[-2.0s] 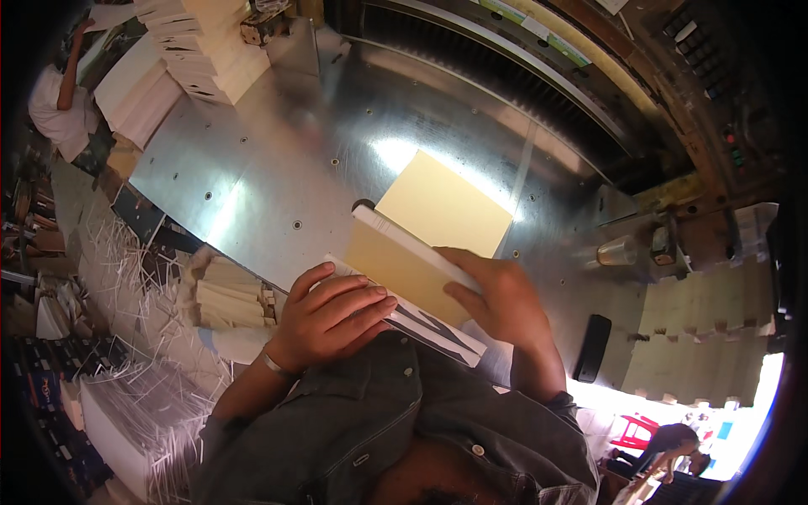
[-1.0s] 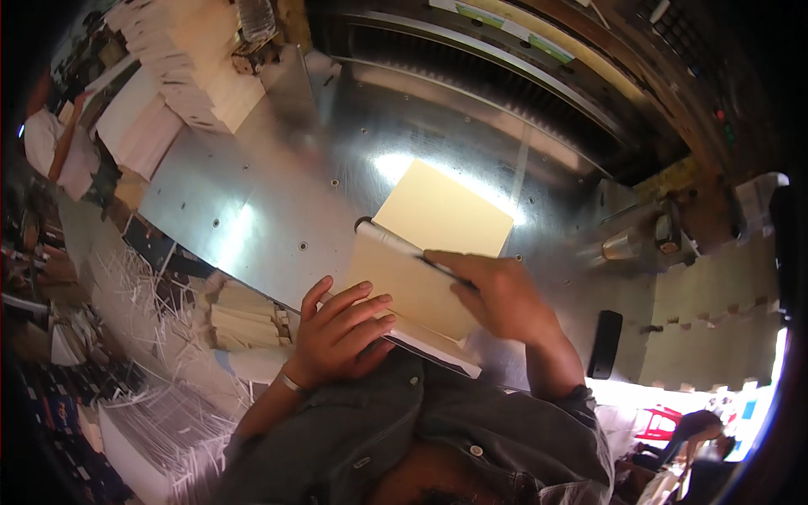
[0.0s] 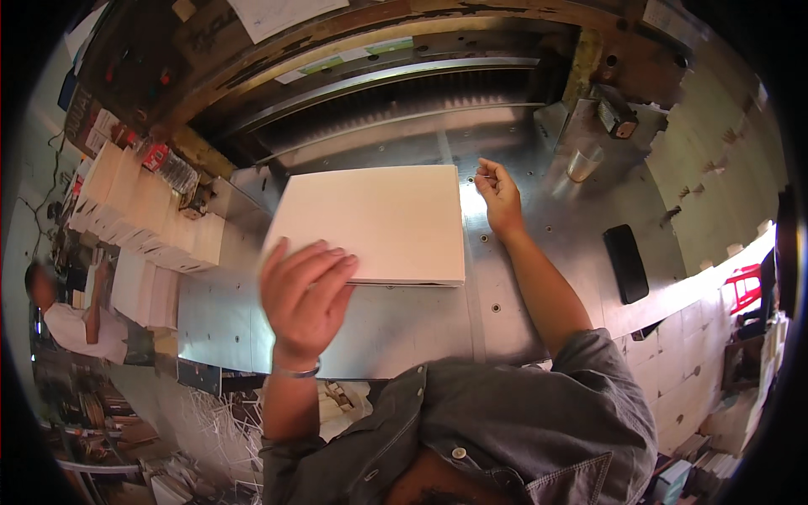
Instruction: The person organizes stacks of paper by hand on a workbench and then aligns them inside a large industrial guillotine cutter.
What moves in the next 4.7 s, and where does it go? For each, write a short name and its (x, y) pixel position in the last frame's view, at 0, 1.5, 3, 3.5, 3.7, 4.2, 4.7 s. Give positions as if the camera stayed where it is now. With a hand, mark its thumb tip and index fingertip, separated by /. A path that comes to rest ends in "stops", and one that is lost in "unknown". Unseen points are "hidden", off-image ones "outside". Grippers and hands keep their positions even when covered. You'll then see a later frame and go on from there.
stack of book blocks with black-streaked spines: (369, 227) (337, 364) (373, 334) (371, 334) (377, 341) (379, 342) (386, 324)
left hand: (356, 280)/(353, 264) (323, 400)/(320, 389) (345, 383)/(313, 326) (355, 382)/(325, 339) (353, 391)/(325, 344) (360, 383)/(329, 352) (360, 376)/(337, 345)
right hand: (474, 178)/(480, 161) (353, 330)/(330, 272) (418, 334)/(411, 280) (419, 339)/(418, 282) (418, 344)/(416, 286) (427, 336)/(411, 287) (445, 327)/(424, 292)

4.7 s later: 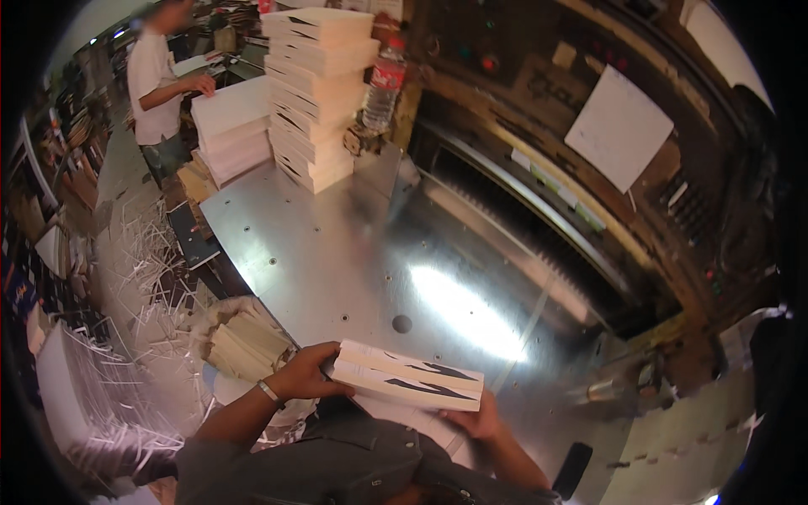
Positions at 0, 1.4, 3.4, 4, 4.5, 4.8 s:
stack of book blocks with black-streaked spines: (408, 377) outside hidden hidden hidden hidden
left hand: (352, 393)/(355, 355) (337, 292)/(320, 264) (300, 268)/(296, 246) (311, 276)/(300, 257) (312, 276)/(299, 265) (299, 272)/(291, 255)
right hand: (441, 416)/(450, 381) outside unknown

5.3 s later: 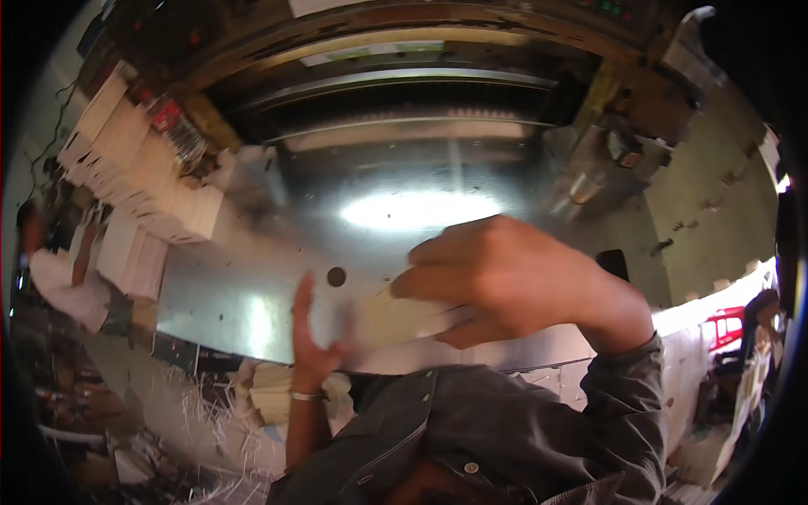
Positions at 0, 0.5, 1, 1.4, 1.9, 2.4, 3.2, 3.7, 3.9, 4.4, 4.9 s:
stack of book blocks with jagged black marks: (404, 316) (420, 298) (432, 305) (440, 316) (491, 295) (440, 283) (443, 282) (450, 284) (450, 282) (443, 279) (443, 279)
left hand: (346, 328)/(309, 280) (401, 338)/(370, 291) (401, 343)/(385, 305) (398, 345)/(380, 303) (397, 326)/(388, 301) (406, 316)/(373, 264) (403, 312)/(396, 292) (402, 319)/(385, 288) (399, 314)/(366, 271) (352, 283)/(344, 286) (349, 285)/(339, 283)
right hand: (454, 326)/(415, 273) (474, 298)/(439, 244) (482, 318)/(479, 284) (475, 343)/(498, 306) (684, 290)/(671, 254) (524, 251)/(514, 235) (478, 307)/(486, 284) (476, 307)/(489, 277) (471, 311)/(477, 282) (469, 311)/(473, 286) (467, 311)/(470, 285)

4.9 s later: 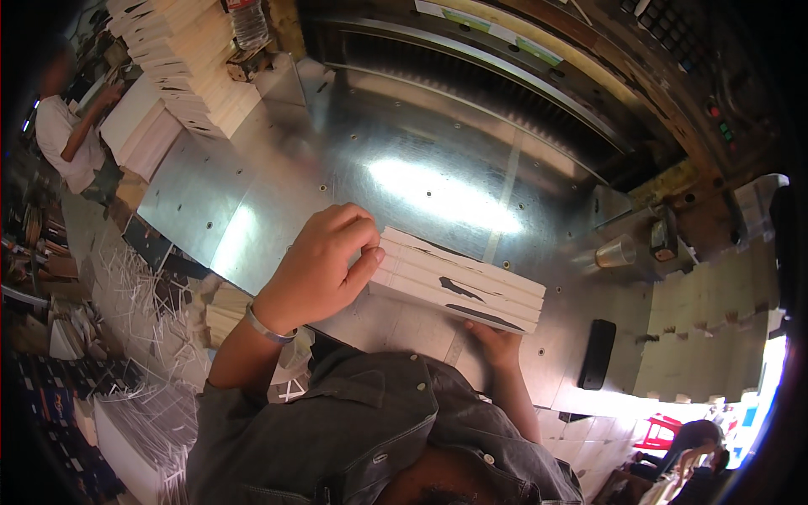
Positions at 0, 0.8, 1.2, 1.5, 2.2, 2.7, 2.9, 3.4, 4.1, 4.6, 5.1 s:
stack of book blocks with jagged black marks: (458, 282) (453, 283) (459, 282) (452, 280) (451, 285) (442, 292) (438, 293) (431, 303) (433, 305) (469, 270) (487, 261)
left hand: (374, 255)/(365, 250) (235, 250)/(246, 244) (269, 274)/(221, 244) (403, 304)/(396, 238) (404, 299)/(403, 277) (395, 308)/(393, 282) (391, 306)/(392, 287) (379, 305)/(383, 291) (379, 310)/(383, 296) (412, 292)/(399, 252) (464, 258)/(437, 227)
right hand: (466, 321)/(479, 297) (464, 324)/(479, 298) (468, 323)/(480, 299) (466, 321)/(476, 300) (476, 314)/(488, 300) (465, 322)/(476, 311) (470, 324)/(477, 311) (475, 334)/(480, 316) (474, 337)/(476, 321) (493, 332)/(506, 310) (528, 315)/(533, 299)

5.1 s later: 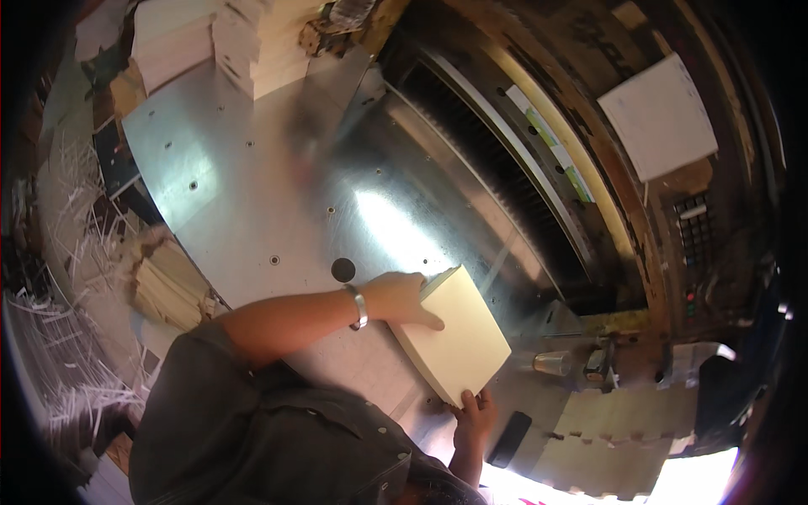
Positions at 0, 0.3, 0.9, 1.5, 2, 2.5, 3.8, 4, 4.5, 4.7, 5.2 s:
stack of book blocks with jagged black marks: (449, 335) (470, 265) (449, 121) (454, 114) (448, 109) (444, 110) (440, 113) (434, 107) (445, 114) stops
left hand: (437, 329)/(416, 287) (457, 232)/(424, 174) (478, 141)/(434, 124) (476, 120)/(441, 107) (470, 115)/(438, 107) (468, 114)/(440, 105) (453, 114)/(435, 102) (433, 112)/(420, 103) (422, 167)/(424, 129) (405, 218)/(417, 177) (394, 230)/(403, 190)
right hand: (467, 392)/(472, 378) (493, 318)/(494, 311) (492, 156)/(484, 158) (492, 136)/(485, 141) (463, 148)/(472, 143) (462, 148)/(470, 145) (440, 206)/(458, 188) (406, 344)/(435, 315) (554, 454)/(577, 453) (634, 451)/(653, 453) (655, 441)/(675, 436)

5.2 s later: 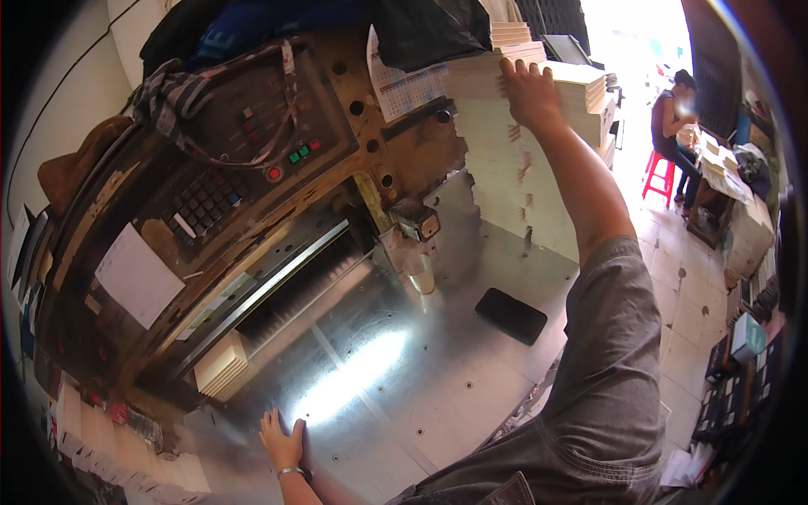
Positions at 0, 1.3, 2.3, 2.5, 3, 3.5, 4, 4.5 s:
stack of book blocks with two small black marks: (486, 73) (535, 128) (371, 429) (371, 434) (371, 449) (376, 447) (380, 440) (383, 443)
left hand: (302, 425)/(275, 412) (299, 430)/(274, 416) (375, 472)/(340, 450) (374, 473)/(350, 454) (369, 478)/(338, 460) (368, 481)/(359, 471) stops
right hand: (519, 94)/(507, 64) (588, 148)/(579, 110) (422, 430)/(412, 408) (419, 432)/(408, 413) (415, 442)/(402, 419) (428, 439)/(418, 396) (436, 432)/(426, 421) (436, 430)/(429, 420)

